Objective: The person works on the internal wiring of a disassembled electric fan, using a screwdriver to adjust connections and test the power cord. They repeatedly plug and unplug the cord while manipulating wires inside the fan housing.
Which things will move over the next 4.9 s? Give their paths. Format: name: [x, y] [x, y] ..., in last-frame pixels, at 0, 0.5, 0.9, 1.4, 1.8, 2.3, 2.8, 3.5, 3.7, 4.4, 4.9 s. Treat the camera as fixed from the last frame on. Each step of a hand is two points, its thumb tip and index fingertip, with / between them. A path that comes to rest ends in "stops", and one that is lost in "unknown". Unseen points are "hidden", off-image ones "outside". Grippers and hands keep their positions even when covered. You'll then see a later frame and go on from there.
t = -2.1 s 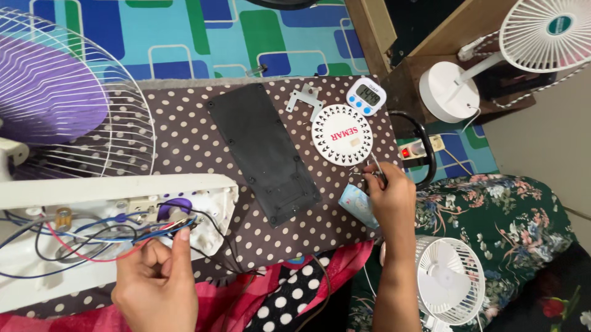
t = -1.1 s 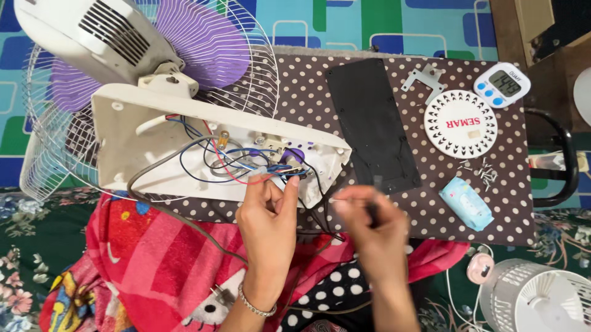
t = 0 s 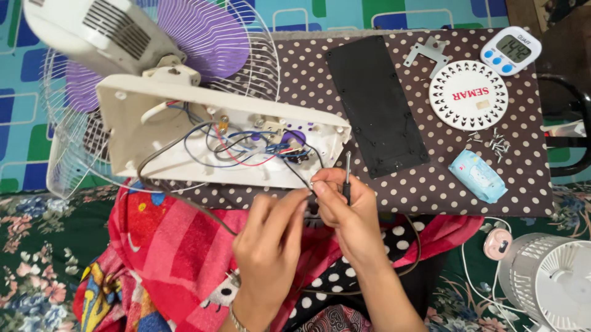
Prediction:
black-handled screwdriver: [347, 180] [337, 193] [342, 199] [351, 185] [352, 178] [348, 172] [337, 171] [334, 171] [339, 167] [334, 177] [331, 176]
small silver screw: [312, 184] [307, 197] [306, 194] [316, 177] [319, 167] [316, 157] [314, 155] [312, 153] hidden hidden hidden
left hand: [302, 204]/[301, 192] [299, 208]/[295, 199] [299, 201]/[295, 195] [290, 194]/[299, 162] [293, 171]/[305, 143] [295, 170]/[305, 144] [294, 169]/[303, 144] stops
right hand: [320, 185]/[315, 181] [317, 199]/[307, 196] [316, 200]/[306, 194] [322, 181]/[321, 181] [323, 173]/[321, 170] [319, 162]/[318, 161] stops

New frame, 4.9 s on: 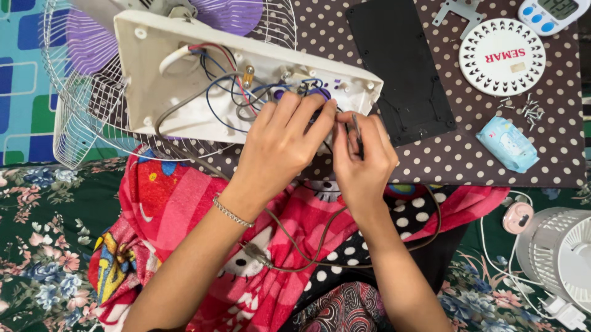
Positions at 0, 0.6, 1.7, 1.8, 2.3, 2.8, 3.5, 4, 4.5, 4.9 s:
black-handled screwdriver: [358, 137] [361, 136] [360, 136] [359, 136] [360, 143] [360, 143] [360, 131] [358, 124] stops
fan switch with coloured wires: [319, 106] [321, 103] [321, 105] [322, 106] [321, 107] [328, 112] [329, 112] [328, 108] stops
left hand: [318, 128]/[327, 100] [317, 126]/[329, 95] [325, 134]/[329, 113] [325, 132]/[328, 112] [322, 133]/[326, 109] [325, 140]/[328, 120] [320, 134]/[327, 101] [317, 129]/[325, 99] stops

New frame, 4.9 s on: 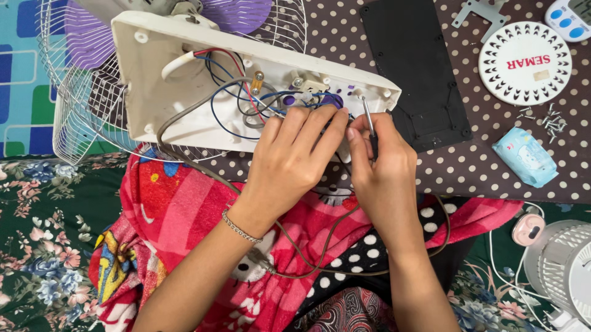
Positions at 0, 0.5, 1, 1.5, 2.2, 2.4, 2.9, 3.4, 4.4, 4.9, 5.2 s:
black-handled screwdriver: [371, 130] [371, 130] [377, 135] [378, 134] [378, 154] [377, 157] [366, 158] [360, 139] [356, 134] [349, 132] [368, 142]
white fan with purple blades: [214, 69] [214, 69] [214, 69] [214, 69] [214, 69] [213, 69] [209, 70] [202, 74] [190, 73] [188, 75] [184, 74]
fan switch with coloured wires: [338, 115] [337, 114] [336, 113] [338, 113] [340, 115] [338, 115] [337, 114] [335, 114] [330, 111] stops
left hand: [329, 141]/[338, 108] [327, 141]/[338, 109] [328, 141]/[338, 109] [327, 140]/[339, 109] [325, 138]/[337, 109] [324, 142]/[336, 111] [325, 141]/[335, 110] [322, 138]/[330, 110] [317, 134]/[324, 109] stops
right hand: [353, 129]/[357, 127] [352, 125]/[358, 125] [352, 125]/[354, 123] [353, 127]/[357, 124] [376, 161]/[386, 128] [370, 154]/[377, 144] [360, 156]/[365, 143] [367, 135]/[368, 135] [356, 130]/[364, 138] [356, 135]/[367, 145] [367, 127]/[362, 140]

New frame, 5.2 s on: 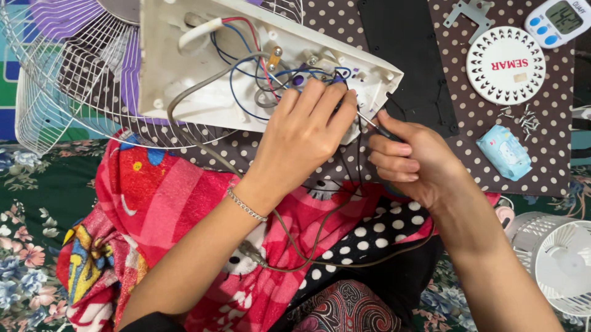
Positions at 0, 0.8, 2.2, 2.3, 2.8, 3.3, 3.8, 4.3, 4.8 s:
black-handled screwdriver: [380, 129] [376, 132] [379, 137] [379, 138] [371, 130] [377, 133] [370, 132] [373, 136] [382, 144]
white fan with purple blades: [217, 51] [221, 55] [219, 56] [219, 57] [221, 61] [219, 59] [215, 66] [221, 67] [213, 62]
fan switch with coloured wires: [345, 96] [346, 98] [347, 98] [347, 97] [345, 97] [334, 115] stops
left hand: [338, 118]/[348, 93] [339, 119]/[347, 94] [338, 120]/[349, 92] [337, 120]/[348, 93] [339, 117]/[347, 92] [351, 183]/[340, 162] [322, 127]/[312, 114] [318, 141]/[309, 128] [317, 137]/[310, 122]
right hand: [380, 115]/[373, 128] [376, 118]/[365, 133] [390, 158]/[393, 140] [389, 156]/[391, 140] [383, 145]/[393, 143] [377, 147]/[393, 141] [385, 148]/[396, 154] [377, 140]/[381, 156] [380, 157]/[398, 153]

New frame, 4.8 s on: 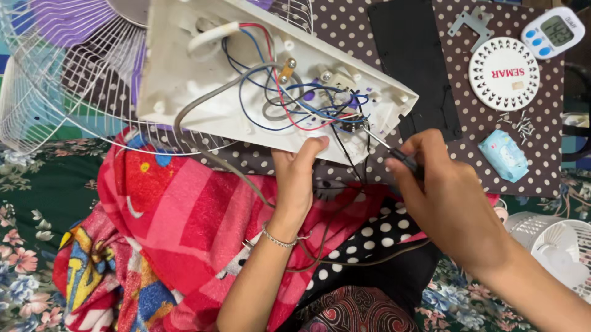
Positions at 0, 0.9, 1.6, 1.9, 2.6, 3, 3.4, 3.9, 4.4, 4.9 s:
black-handled screwdriver: [392, 150] [376, 150] [370, 141] [365, 140] [373, 136] [376, 141] [389, 143] [382, 149] stops
left hand: [322, 141]/[314, 125] [316, 138]/[309, 120] [321, 138]/[316, 128] [323, 140]/[319, 140] [318, 140]/[313, 136] [315, 139]/[307, 124] stops
right hand: [391, 163]/[408, 159] [389, 170]/[402, 159] [406, 166]/[406, 152] [405, 161]/[405, 161] [383, 135]/[385, 164] [384, 147]/[392, 163] [392, 157]/[417, 157] [410, 170]/[409, 153] [407, 166]/[410, 160] [410, 168]/[411, 169]

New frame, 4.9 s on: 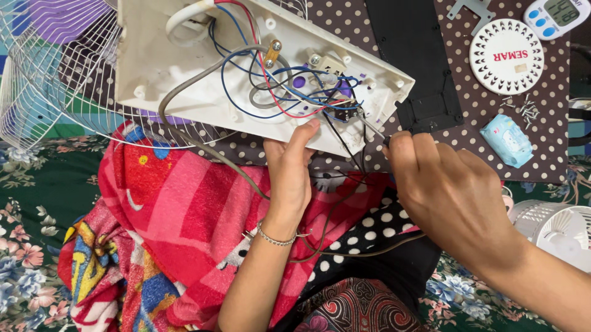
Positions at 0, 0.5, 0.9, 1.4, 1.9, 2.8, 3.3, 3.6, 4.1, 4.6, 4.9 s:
black-handled screwdriver: [380, 135] [371, 132] [377, 121] [473, 121] [564, 131] [577, 129] [465, 180] [424, 182] [375, 159] [363, 109] [360, 105]
fan switch with coloured wires: [345, 111] [345, 111] [345, 111] [345, 111] [345, 111] [345, 111] [345, 111] [345, 111] [345, 111] [332, 97] [330, 95]
small silver screw: hidden hidden hidden hidden hidden hidden [446, 159] [400, 164] [314, 137] hidden hidden
left hand: [312, 125]/[306, 109] [317, 131]/[314, 126] [315, 128]/[313, 120] [326, 151]/[318, 126] [534, 108]/[541, 99] [550, 110]/[544, 107] [444, 163]/[440, 158] [392, 169]/[393, 165] [313, 160]/[308, 140] [303, 113]/[300, 91] [306, 106]/[302, 83]
right hand: [412, 157]/[413, 158] [388, 152]/[406, 154] [384, 124]/[393, 153] [475, 139]/[452, 139] [558, 124]/[560, 123] [562, 127]/[575, 118] [454, 173]/[462, 154] [409, 176]/[414, 157] [356, 158]/[364, 149] [334, 116]/[337, 111] [331, 107]/[335, 100]

